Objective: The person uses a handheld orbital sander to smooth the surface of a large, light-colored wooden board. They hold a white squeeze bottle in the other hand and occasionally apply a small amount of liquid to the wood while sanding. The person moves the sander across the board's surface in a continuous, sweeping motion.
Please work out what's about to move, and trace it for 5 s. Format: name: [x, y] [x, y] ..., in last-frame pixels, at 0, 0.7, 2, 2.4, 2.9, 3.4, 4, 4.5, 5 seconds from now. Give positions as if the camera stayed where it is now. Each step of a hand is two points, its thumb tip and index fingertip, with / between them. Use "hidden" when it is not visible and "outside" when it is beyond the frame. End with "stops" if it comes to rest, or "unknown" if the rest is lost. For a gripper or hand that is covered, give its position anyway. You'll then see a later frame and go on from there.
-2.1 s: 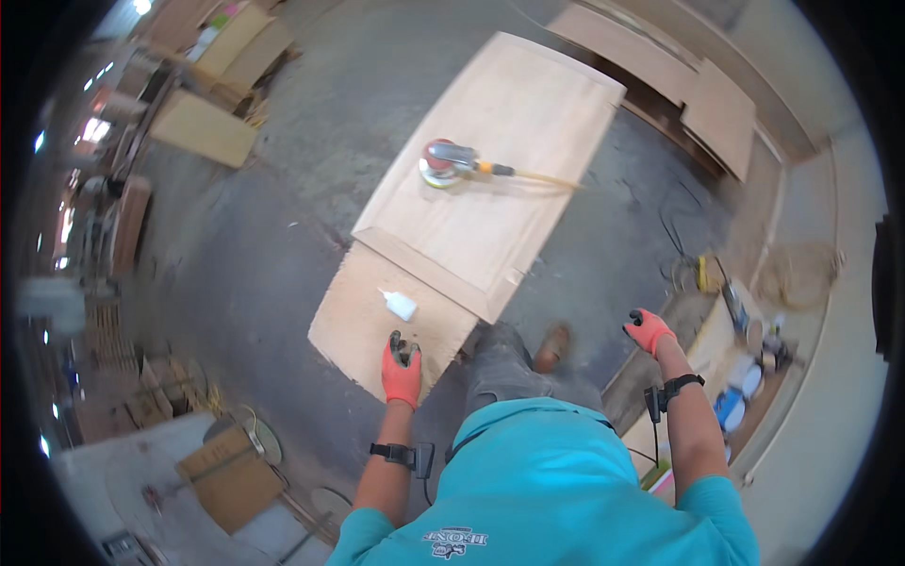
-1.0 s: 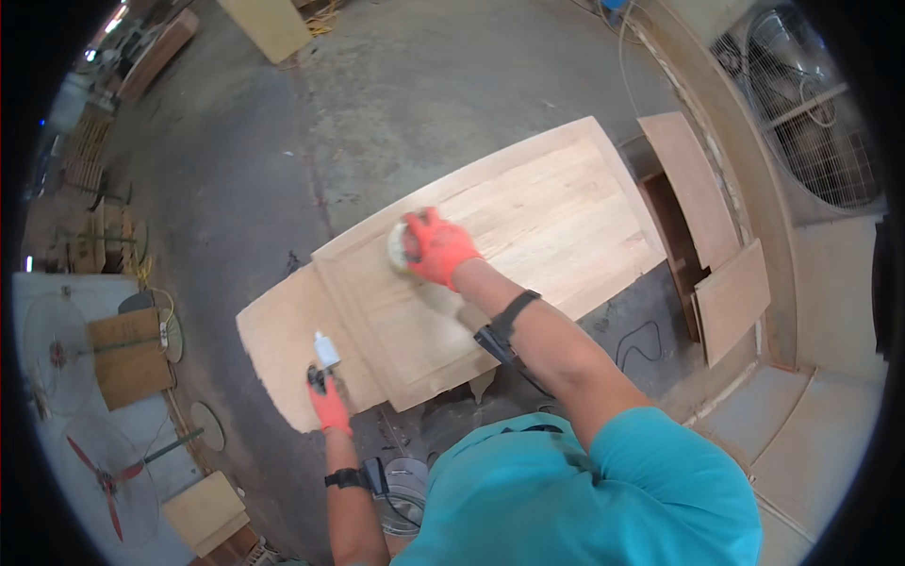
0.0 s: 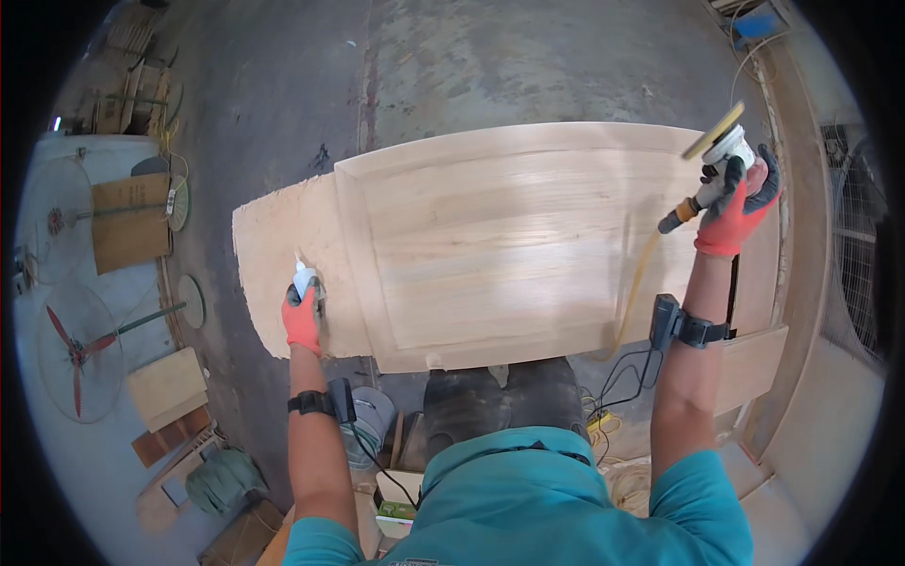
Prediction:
orbital sander with red top and yellow pad: [728, 153] [446, 44] [730, 306] [766, 344] [804, 312] [803, 270] [735, 315] [704, 278] [675, 168]
white squeeze bottle: [304, 280] [307, 297] [285, 278] [276, 272] [276, 281] [274, 286] [393, 208] [418, 211] [419, 212]
left hand: [312, 288]/[305, 280] [311, 302]/[316, 293] [284, 277]/[287, 267] [270, 273]/[277, 265] [265, 280]/[275, 271] [269, 281]/[282, 272] [381, 209]/[390, 198] [407, 213]/[417, 210] [409, 218]/[418, 213]
right hand: [735, 156]/[756, 149] [396, 56]/[427, 16] [719, 333]/[762, 319] [761, 375]/[790, 360] [806, 335]/[834, 326] [795, 299]/[833, 284] [729, 327]/[757, 310] [697, 301]/[718, 263] [686, 178]/[698, 151]

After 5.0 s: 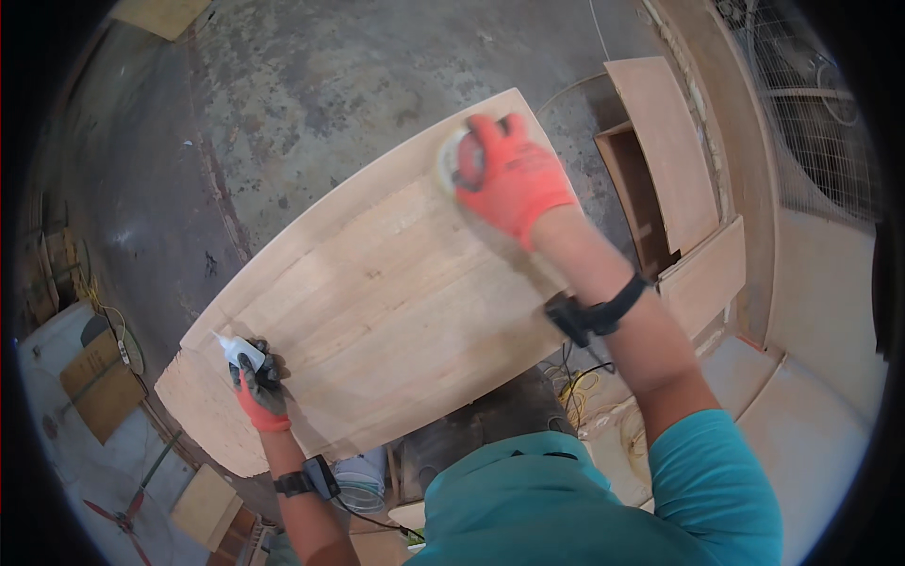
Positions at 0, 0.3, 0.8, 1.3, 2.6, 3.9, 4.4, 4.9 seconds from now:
orbital sander with red top and yellow pad: [464, 161] [406, 176] [363, 184] [501, 110] [227, 286] [228, 292] [198, 294] [481, 125]
white squeeze bottle: [242, 354] [241, 358] [247, 351] [248, 349] [250, 366] [239, 389] [247, 391] [244, 398]
left hand: [240, 359]/[249, 344] [239, 362]/[247, 347] [243, 358]/[253, 344] [243, 354]/[254, 341] [247, 375]/[251, 356] [238, 396]/[238, 378] [248, 398]/[245, 380] [242, 404]/[244, 386]
right hand: [465, 180]/[473, 131] [413, 182]/[419, 148] [365, 197]/[368, 159] [497, 100]/[516, 86] [228, 295]/[227, 268] [237, 308]/[220, 263] [204, 298]/[196, 267] [462, 117]/[502, 83]

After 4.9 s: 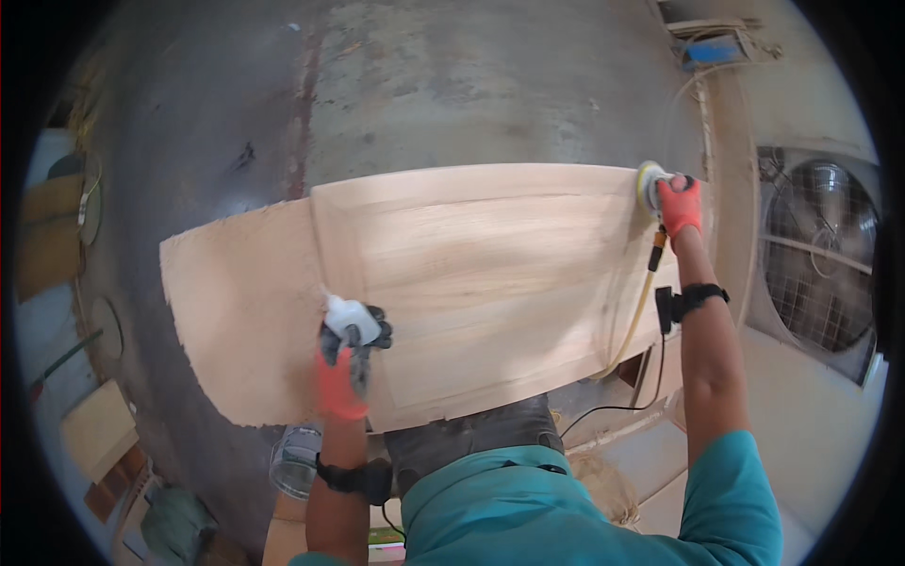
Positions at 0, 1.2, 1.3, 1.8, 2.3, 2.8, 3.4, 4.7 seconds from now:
orbital sander with red top and yellow pad: [656, 191] [430, 377] [419, 367] [374, 303] [541, 374] [645, 329] [402, 375] [379, 420]
white squeeze bottle: [351, 320] [282, 353] [281, 354] [271, 344] [223, 332] [230, 326] [252, 341] [253, 332]
left hand: [350, 327]/[353, 305] [280, 360]/[282, 339] [281, 362]/[282, 340] [267, 354]/[268, 330] [225, 339]/[221, 317] [227, 335]/[223, 313] [247, 347]/[245, 325] [251, 342]/[249, 314]
right hand: [656, 181]/[678, 175] [441, 411]/[413, 392] [433, 395]/[409, 373] [388, 317]/[377, 278] [541, 396]/[542, 366] [639, 343]/[662, 313] [402, 409]/[384, 381] [378, 449]/[361, 431]

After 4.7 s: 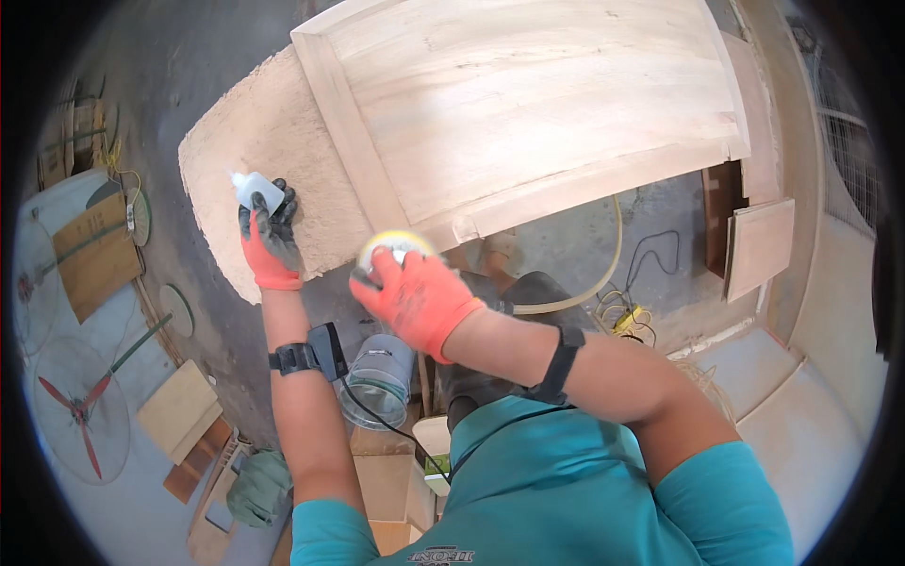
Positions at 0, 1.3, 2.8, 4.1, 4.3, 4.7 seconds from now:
orbital sander with red top and yellow pad: [393, 259] [587, 289] [531, 261] [499, 204] [477, 202] [615, 157]
white squeeze bottle: [257, 192] [454, 248] [409, 241] [392, 244] [373, 250] [340, 260]
left hand: [252, 197]/[255, 180] [456, 269]/[438, 240] [407, 250]/[405, 236] [385, 243]/[395, 238] [362, 251]/[375, 245] [329, 265]/[341, 255]
right hand: [395, 298]/[372, 276] [593, 313]/[594, 255] [544, 303]/[539, 237] [509, 244]/[486, 192] [496, 244]/[473, 190] [624, 180]/[631, 119]

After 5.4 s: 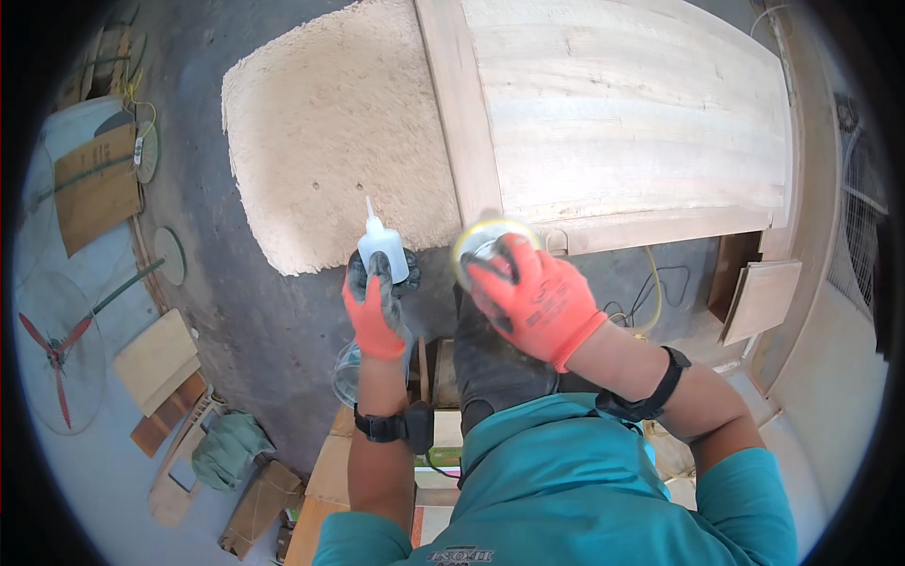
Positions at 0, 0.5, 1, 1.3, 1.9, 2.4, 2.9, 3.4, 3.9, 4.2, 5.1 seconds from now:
orbital sander with red top and yellow pad: [492, 259] [543, 282] [572, 207] [575, 190] [582, 175] [573, 179] [565, 183] [567, 184] [567, 181] [563, 182] [558, 185]
white squeeze bottle: [382, 252] [431, 222] [443, 151] [441, 110] [438, 98] [429, 91] [427, 97] [438, 92] [431, 58] [431, 53] [390, 34]
left hand: [373, 253]/[383, 242] [427, 240]/[420, 216] [448, 167]/[439, 152] [441, 125]/[434, 113] [440, 112]/[426, 104] [432, 104]/[424, 97] [425, 110]/[417, 102] [445, 107]/[428, 99] [429, 74]/[418, 64] [433, 68]/[421, 59] [397, 48]/[385, 44]
right hand: [495, 311]/[472, 268] [559, 328]/[546, 267] [578, 253]/[590, 183] [582, 238]/[593, 165] [586, 231]/[601, 149] [582, 235]/[594, 149] [577, 235]/[588, 152] [578, 238]/[591, 156] [572, 240]/[586, 155] [569, 239]/[583, 156] [565, 241]/[577, 160]

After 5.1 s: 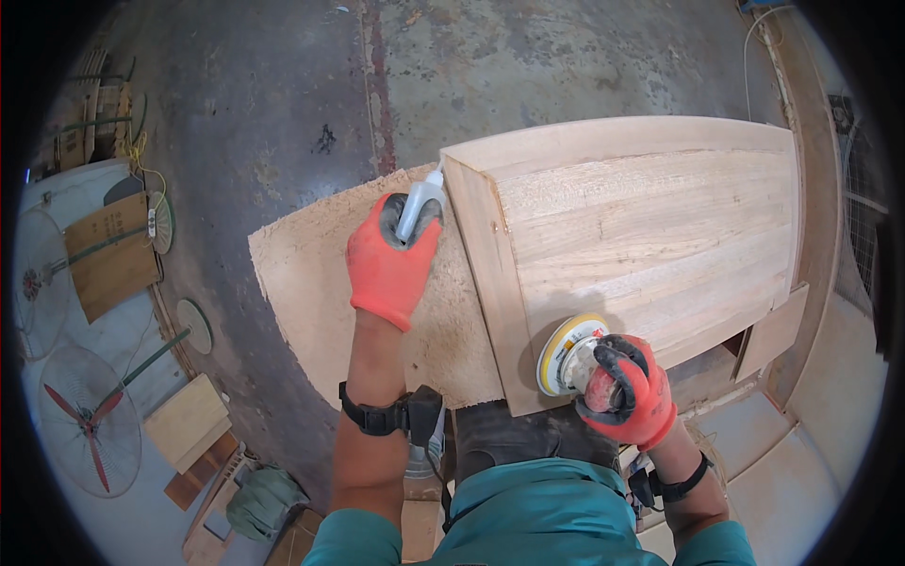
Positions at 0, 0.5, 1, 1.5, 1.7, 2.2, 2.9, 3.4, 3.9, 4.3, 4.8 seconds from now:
orbital sander with red top and yellow pad: [583, 364] [580, 364] [591, 366] [628, 359] [640, 356] [646, 349] [646, 347] [646, 346] [644, 345] [650, 343] [654, 342]
white squeeze bottle: [421, 204] [453, 221] [473, 223] [507, 212] [524, 210] [501, 220] [516, 197] [511, 196] [497, 191] [532, 219] [535, 220]
left hand: [432, 224]/[417, 216] [461, 243]/[445, 228] [486, 244]/[461, 228] [522, 234]/[491, 218] [539, 233]/[512, 218] [511, 241]/[487, 225] [522, 217]/[503, 207] [516, 217]/[496, 206] [518, 214]/[486, 205] [548, 241]/[519, 223] [550, 241]/[523, 225]
right hand: [585, 401]/[599, 354] [584, 400]/[599, 354] [593, 400]/[612, 356] [628, 397]/[650, 348] [639, 392]/[663, 344] [646, 383]/[668, 335] [646, 381]/[666, 331] [648, 381]/[668, 329] [645, 381]/[665, 331] [648, 378]/[672, 329] [653, 379]/[676, 327]

